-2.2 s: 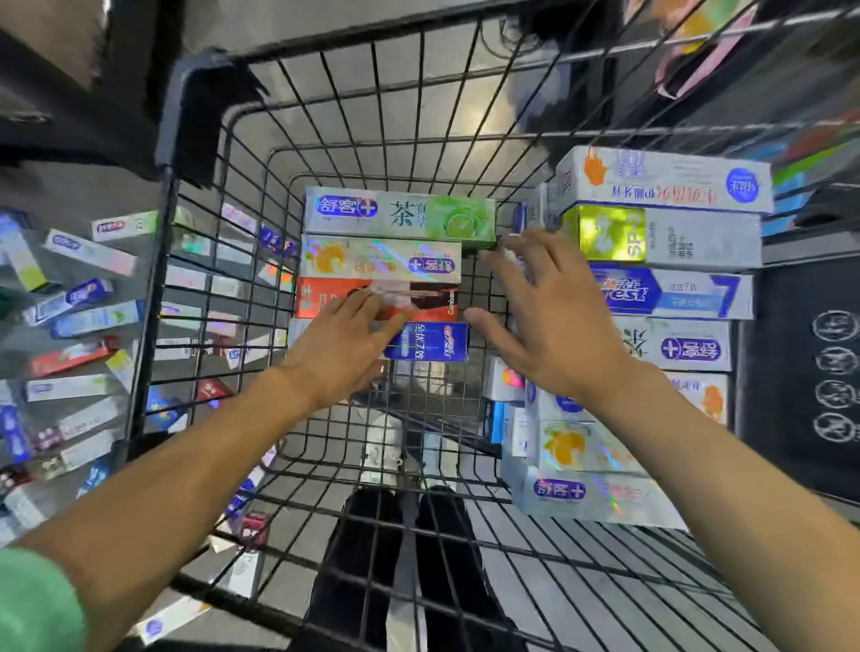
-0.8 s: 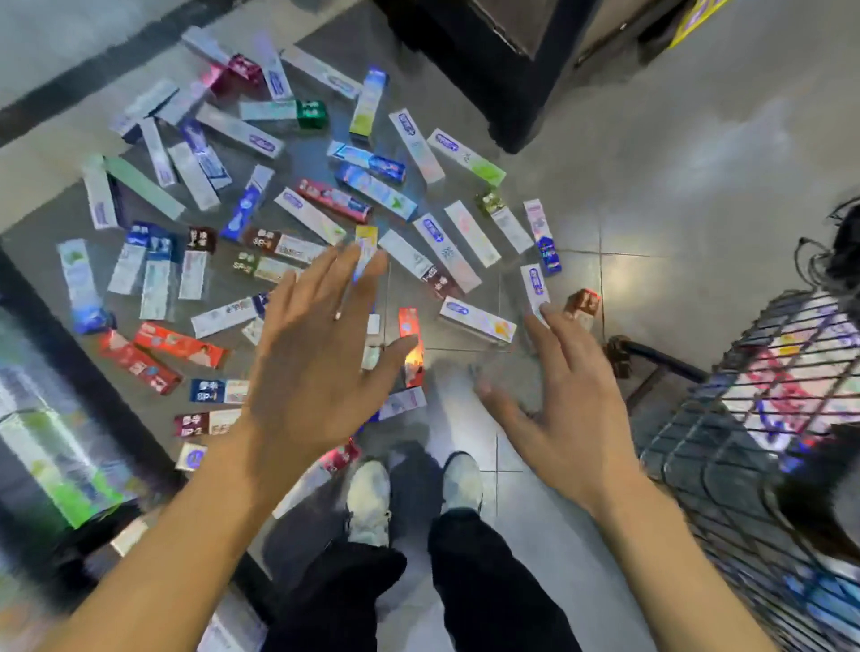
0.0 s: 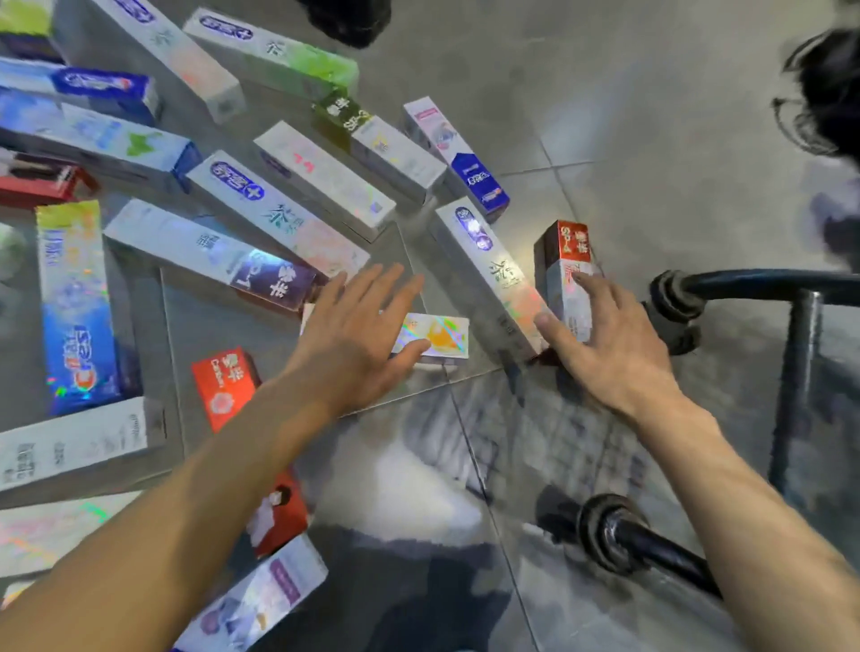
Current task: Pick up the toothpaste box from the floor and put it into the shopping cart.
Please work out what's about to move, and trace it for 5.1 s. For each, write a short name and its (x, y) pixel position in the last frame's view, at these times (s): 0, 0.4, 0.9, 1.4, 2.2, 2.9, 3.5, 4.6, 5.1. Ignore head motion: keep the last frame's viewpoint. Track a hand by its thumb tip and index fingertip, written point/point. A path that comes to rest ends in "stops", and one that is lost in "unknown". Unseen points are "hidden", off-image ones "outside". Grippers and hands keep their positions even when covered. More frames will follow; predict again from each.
dark red and white SP-4 toothpaste box: (568, 278) (564, 269) (574, 223) (648, 282) (541, 223) hidden hidden hidden hidden
white and peach tea toothpaste box: (490, 276) (490, 276) (490, 276) (494, 276) (374, 151) hidden hidden hidden hidden
left hand: (421, 341)/(405, 289) (352, 326)/(338, 279) (429, 305)/(422, 255) (496, 315)/(532, 258) (425, 139)/(359, 132) unknown
right hand: (544, 312)/(579, 276) (542, 272)/(584, 262) (552, 221)/(593, 203) (619, 285)/(668, 245) (507, 227)/(560, 193) unknown

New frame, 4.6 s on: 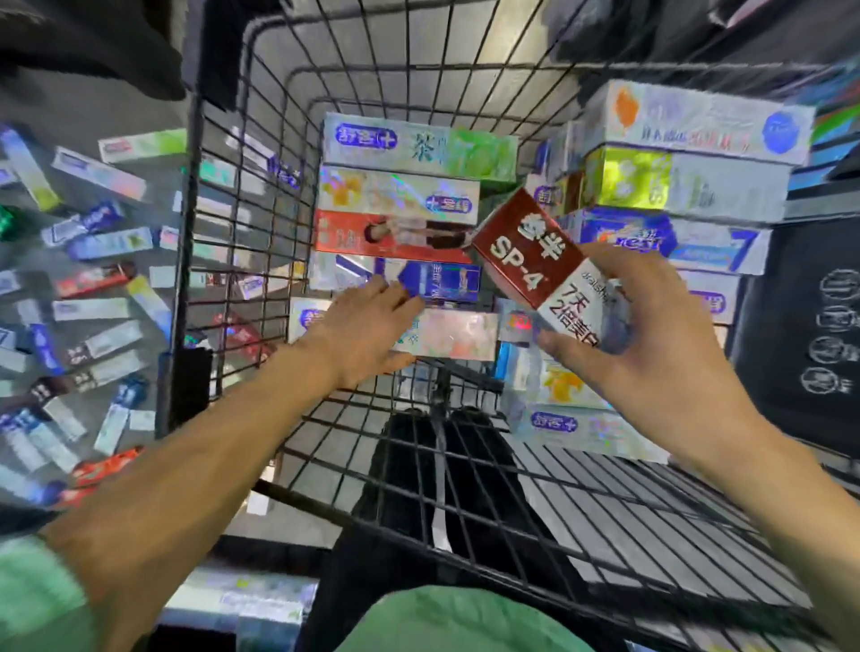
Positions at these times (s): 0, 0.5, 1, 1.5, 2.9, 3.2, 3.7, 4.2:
dark red and white SP-4 toothpaste box: (558, 285) (517, 282) (515, 285) (421, 361) (370, 360) (393, 358) stops
left hand: (412, 352)/(420, 295) (394, 336)/(413, 289) (404, 309)/(398, 239) (267, 368)/(220, 281) (266, 363)/(224, 278) (48, 423)/outside outside outside
right hand: (541, 343)/(568, 262) (499, 334)/(522, 249) (494, 337)/(517, 254) (418, 400)/(410, 334) (360, 358)/(382, 318) (189, 398)/(251, 239) outside outside

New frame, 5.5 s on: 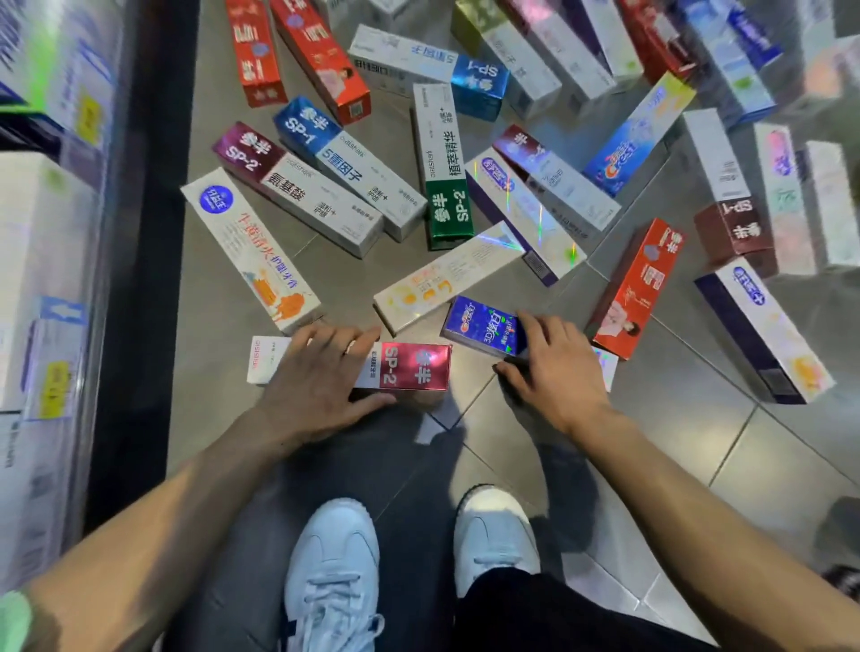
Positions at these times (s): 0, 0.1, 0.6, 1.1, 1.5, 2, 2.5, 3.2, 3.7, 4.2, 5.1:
pinkish red and white SP-2 toothpaste box: (349, 364) (347, 363) (251, 258) hidden hidden hidden hidden hidden hidden hidden hidden
blue Crest 3D White toothpaste box: (527, 344) (527, 343) (603, 210) hidden hidden hidden hidden hidden hidden hidden hidden
left hand: (388, 392)/(365, 334) (385, 385)/(362, 338) (341, 312)/(265, 219) unknown
right hand: (503, 370)/(525, 323) (508, 369)/(528, 326) (589, 267)/(627, 174) unknown

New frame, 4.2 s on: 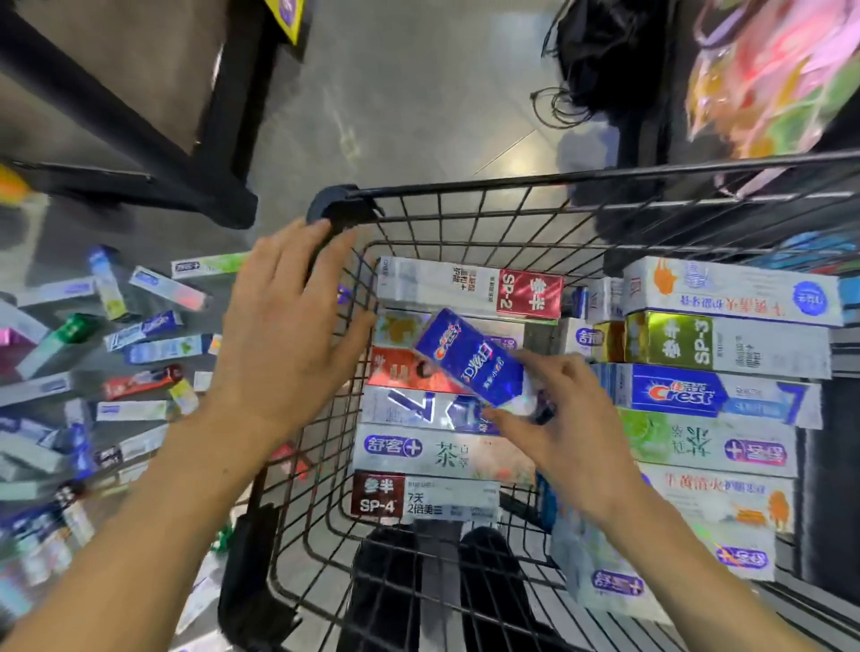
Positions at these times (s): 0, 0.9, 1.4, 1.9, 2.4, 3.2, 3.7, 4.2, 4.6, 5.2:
blue Crest 3D White toothpaste box: (489, 371) (453, 328) (441, 337) stops
bright red Canban toothpaste box: (267, 450) (267, 450) (267, 450) (267, 450) (267, 450) (274, 452) (248, 463) outside outside (306, 417)
white holographic toothpaste box with orange fruit: (305, 391) (305, 391) (305, 391) (305, 391) (305, 391) (305, 390) (275, 419) outside hidden (513, 426)
left hand: (362, 305)/(336, 230) (367, 322)/(320, 234) (138, 386)/(100, 303) outside (215, 466)/(190, 447) (287, 435)/(256, 439) (262, 448)/(242, 448) outside outside (357, 398)/(289, 349)
right hand: (485, 416)/(503, 356) (447, 355)/(450, 318) (252, 347)/(285, 267) outside (265, 437)/(277, 397) (321, 405)/(320, 377) (293, 434)/(297, 416) (23, 522)/(62, 457) outside (535, 479)/(586, 402)

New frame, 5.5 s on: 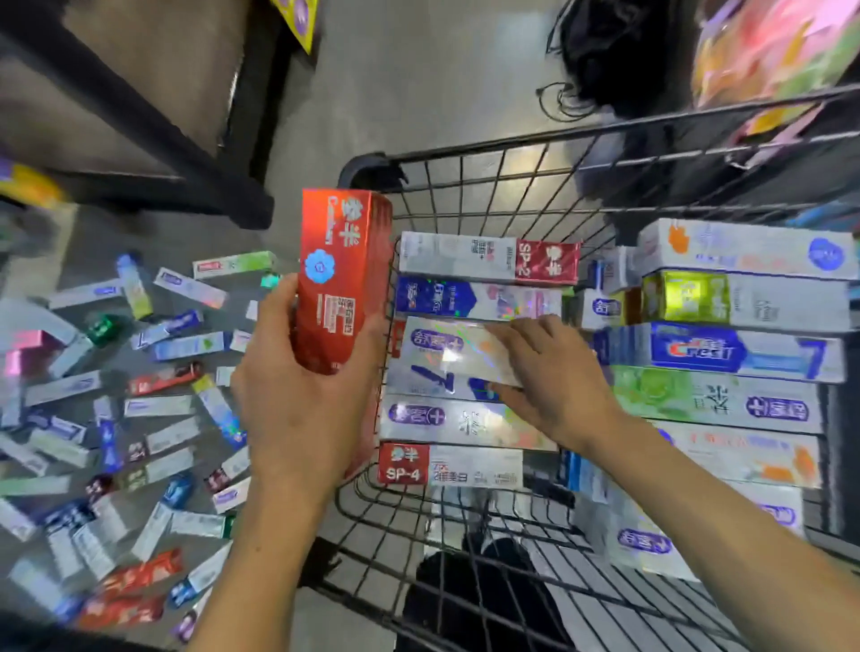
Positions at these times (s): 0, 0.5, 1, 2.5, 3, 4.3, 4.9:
bright red Canban toothpaste box: (341, 316) (370, 303) (459, 387) hidden hidden hidden hidden
olive and white SP-3 toothpaste box: (296, 287) (296, 287) (296, 287) (296, 287) (296, 287) (278, 274) (208, 271)
white, pink and blue toothpaste box: (330, 272) (330, 272) (330, 272) (330, 272) (330, 272) (330, 272) (280, 258)
left hand: (378, 313)/(314, 272) (400, 324)/(339, 276) (466, 411)/(477, 346) outside (147, 278)/(131, 254) (285, 287)/(267, 273) (210, 256)/(208, 263)
right hand: (492, 382)/(499, 327) (468, 365)/(471, 314) (556, 345)/(567, 301) (77, 256)/(138, 194) (223, 259)/(261, 228) (328, 279)/(339, 257) (270, 264)/(289, 257)

